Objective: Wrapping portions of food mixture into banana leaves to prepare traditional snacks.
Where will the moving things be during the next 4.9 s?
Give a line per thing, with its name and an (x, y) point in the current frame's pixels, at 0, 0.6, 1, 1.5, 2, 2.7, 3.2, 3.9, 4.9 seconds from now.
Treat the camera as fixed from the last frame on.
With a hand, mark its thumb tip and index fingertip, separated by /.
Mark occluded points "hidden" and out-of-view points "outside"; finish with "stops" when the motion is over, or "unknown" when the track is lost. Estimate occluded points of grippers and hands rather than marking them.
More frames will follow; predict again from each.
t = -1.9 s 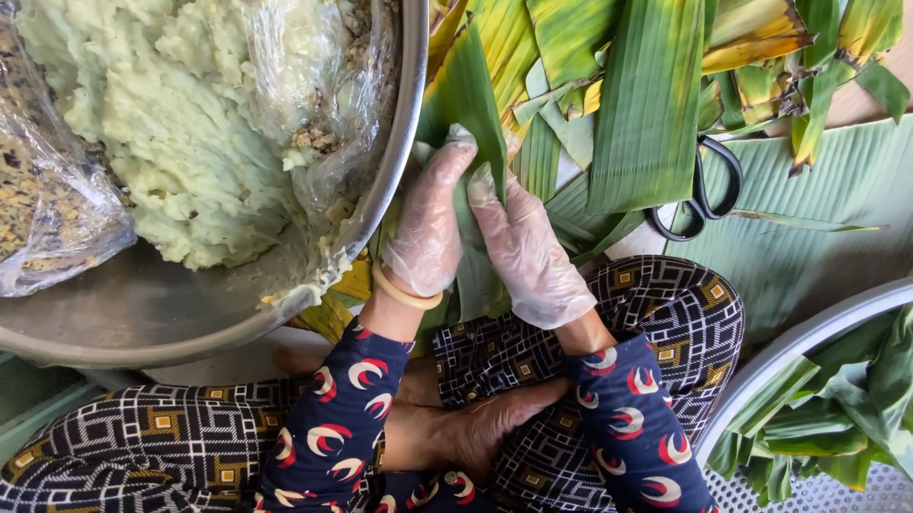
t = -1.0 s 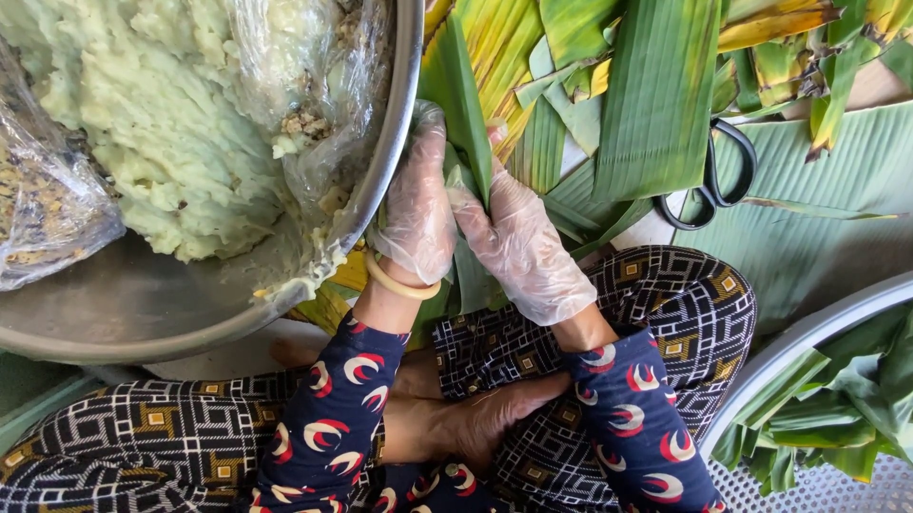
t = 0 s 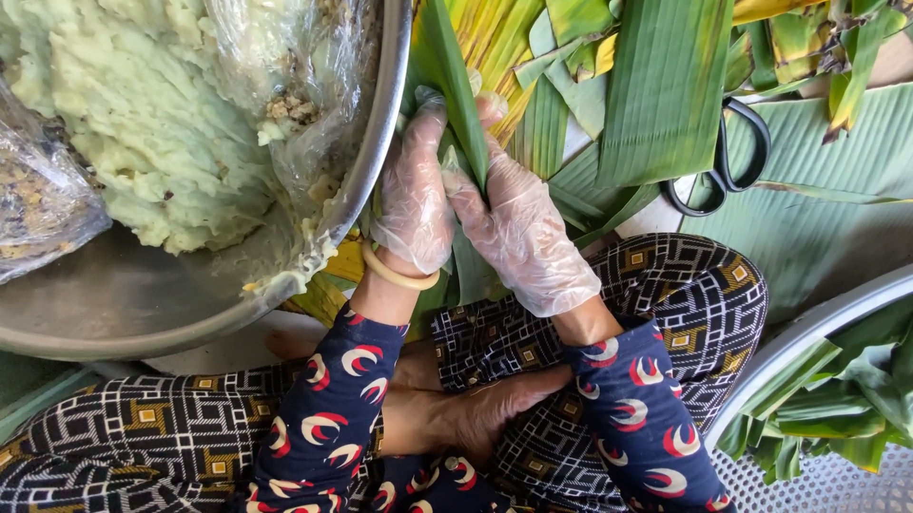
folded banana leaf packet: (454, 97) (449, 105) (453, 112) (473, 117) (461, 116) (425, 119) (435, 106) (495, 110) (441, 101)
left hand: (429, 118)/(480, 104) (430, 113)/(475, 103) (434, 116)/(480, 113) (453, 120)/(491, 80) (429, 119)/(493, 102) (413, 123)/(450, 114) (434, 74)/(495, 122) (470, 118)/(481, 117) (447, 100)/(481, 161)
right hand: (452, 184)/(458, 120) (463, 205)/(460, 117) (464, 210)/(462, 122) (478, 173)/(464, 178) (460, 173)/(451, 146) (444, 184)/(439, 146) (457, 174)/(453, 132) (495, 128)/(519, 143) (463, 186)/(455, 138)

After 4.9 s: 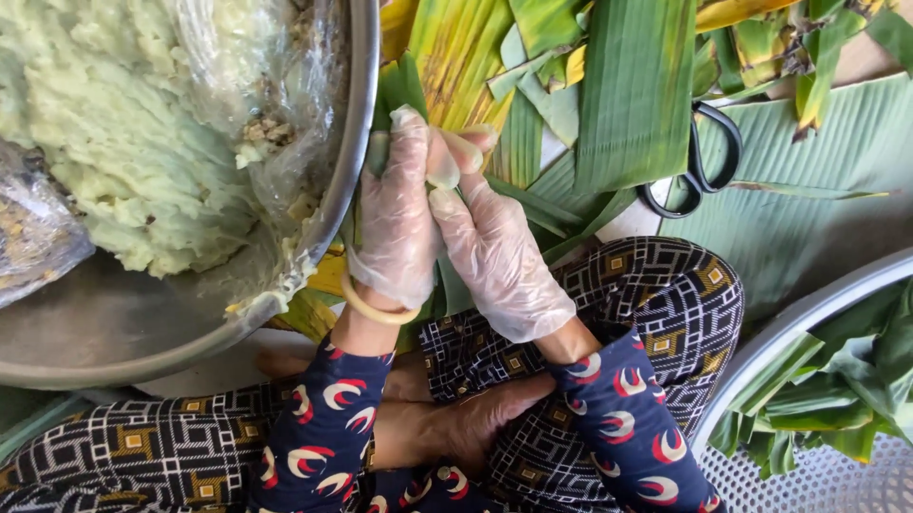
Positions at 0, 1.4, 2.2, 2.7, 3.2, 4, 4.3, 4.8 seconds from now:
folded banana leaf packet: (407, 121) (510, 198) (475, 187) (521, 211) outside outside stops
black-handled scissors: (690, 157) (854, 275) (704, 139) (779, 129) stops
left hand: (408, 122)/(449, 178) (523, 175)/(526, 173) (519, 182)/(532, 182) (481, 178)/(526, 157) (427, 137)/(474, 124) (397, 123)/(411, 100) (408, 119)/(424, 99) (410, 112)/(425, 95)
right hand: (436, 202)/(428, 155) (815, 296)/(799, 296) (693, 193)/(705, 165) (474, 237)/(488, 179) outside outside outside outside

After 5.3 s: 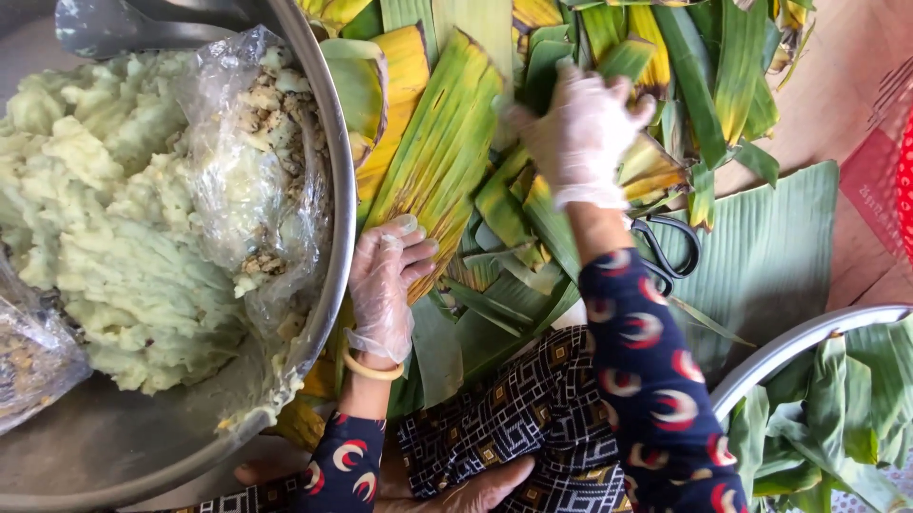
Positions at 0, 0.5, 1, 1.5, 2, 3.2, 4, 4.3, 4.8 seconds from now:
black-handled scissors: (659, 245) (659, 245) (659, 245) (659, 245) (659, 245) (645, 327) (572, 302) (604, 210) (599, 200)
pale green banana leaf piece: (625, 64) (611, 93) (476, 221) (472, 241) (490, 213) (514, 220) (486, 260) (424, 270) (466, 257)
left hand: (398, 239)/(406, 222) (419, 252)/(418, 234) (514, 304)/(484, 234) (448, 264)/(414, 214) (446, 261)/(428, 229) (461, 278)/(450, 267) (471, 327)/(480, 309) (444, 274)/(442, 253) (447, 267)/(447, 257)
right hand: (514, 99)/(550, 90) (625, 98)/(630, 117) (486, 219)/(497, 229) (503, 199)/(507, 195) (549, 183)/(548, 172) (649, 376)/(656, 298) (599, 345)/(588, 293) (605, 248)/(623, 207) (489, 268)/(502, 211)

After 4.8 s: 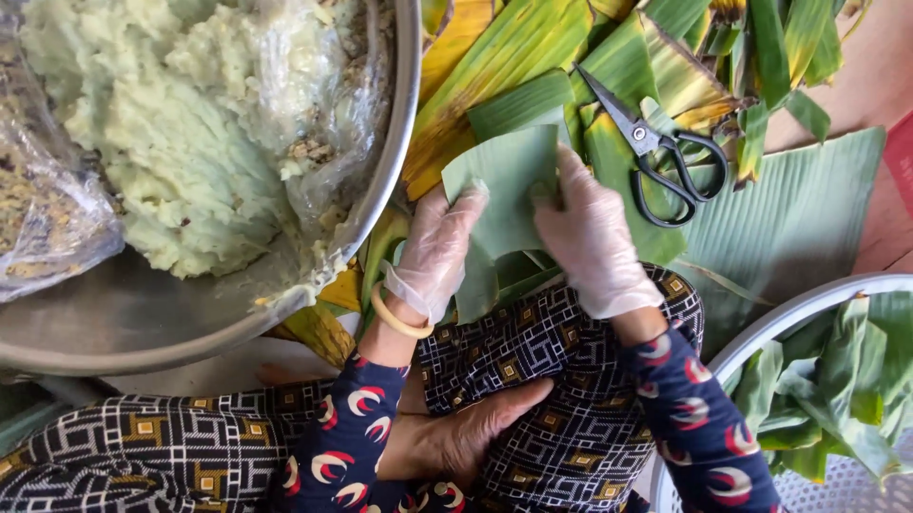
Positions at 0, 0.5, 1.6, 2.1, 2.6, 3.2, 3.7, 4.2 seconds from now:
pale green banana leaf piece: (506, 185) (518, 170) (512, 188) stops
clear plastic bag with a little filling: (325, 100) (325, 100) (325, 100) (325, 100) (325, 100) (325, 100) (325, 100) (372, 106)
left hand: (482, 196)/(479, 189) (463, 227)/(493, 205) (46, 275)/outside outside (15, 298)/outside outside outside (83, 251)/(37, 225)
right hand: (529, 200)/(550, 143) (559, 202)/(538, 184) (332, 161)/(338, 158) (346, 196)/(348, 200) (163, 243)/(143, 233) (344, 260)/(351, 244) (314, 284)/(280, 223) (365, 75)/(379, 71)

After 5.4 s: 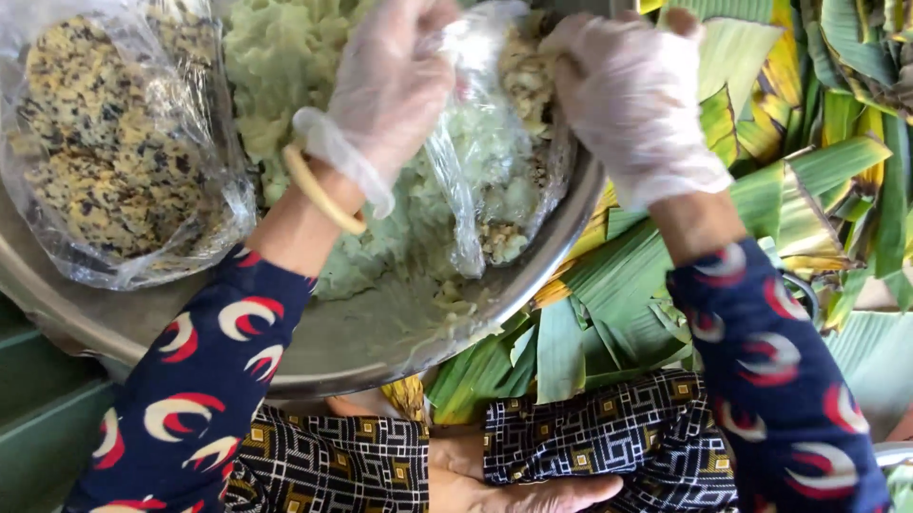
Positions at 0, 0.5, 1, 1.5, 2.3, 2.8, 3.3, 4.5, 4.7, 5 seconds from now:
clear plastic bag with a little filling: (499, 143) (521, 156) (517, 158) (542, 155) (536, 150) (543, 141) (537, 157) (539, 166) (542, 144) (578, 130)
left hand: (444, 70)/(462, 21) (486, 59)/(495, 48) (471, 60)/(476, 56) (498, 93)/(532, 50) (508, 57)/(524, 48) outside/(517, 1) (547, 66)/(548, 18) (512, 113)/(525, 61) (468, 168)/(481, 101) (506, 114)/(519, 61)
right hand: (564, 60)/(551, 56) (556, 90)/(528, 24) (650, 130)/(649, 125) (600, 226)/(600, 205) (662, 198)/(664, 194) (605, 53)/(623, 79) (612, 52)/(575, 24) (600, 115)/(565, 70) (621, 86)/(590, 85) (648, 37)/outside

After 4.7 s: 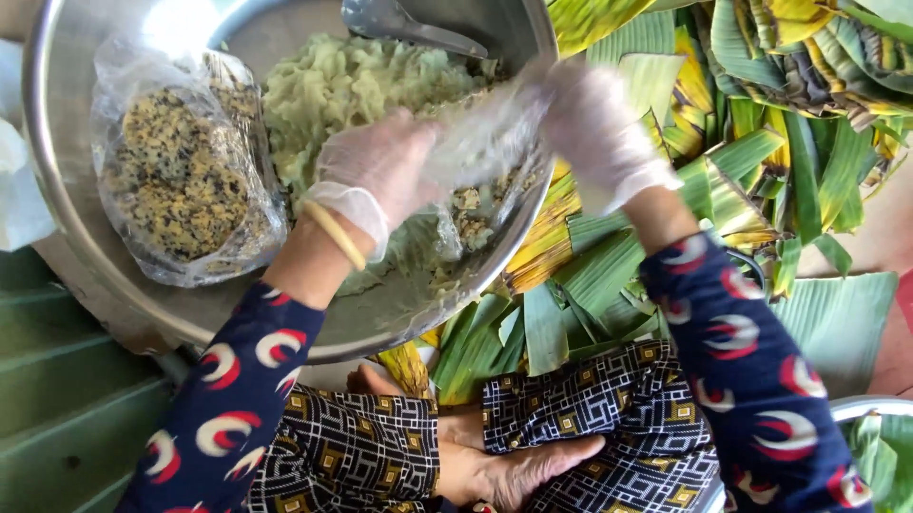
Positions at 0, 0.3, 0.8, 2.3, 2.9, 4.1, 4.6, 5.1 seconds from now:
clear plastic bag with a little filling: (485, 154) (494, 134) (498, 150) (491, 155) (491, 149) (479, 178) (478, 152) (478, 152)
left hand: (433, 180)/(437, 126) (453, 132)/(455, 92) (465, 210)/(466, 208) (472, 170)/(463, 108) (520, 115)/(492, 17) (501, 141)/(493, 143) (419, 69)/(427, 63) (373, 254)/(359, 263)
right hand: (542, 106)/(519, 107) (516, 65)/(502, 36) (560, 57)/(555, 40) (525, 174)/(539, 77) (458, 248)/(455, 184) (517, 171)/(502, 117) (543, 153)/(523, 114) (460, 253)/(461, 260)

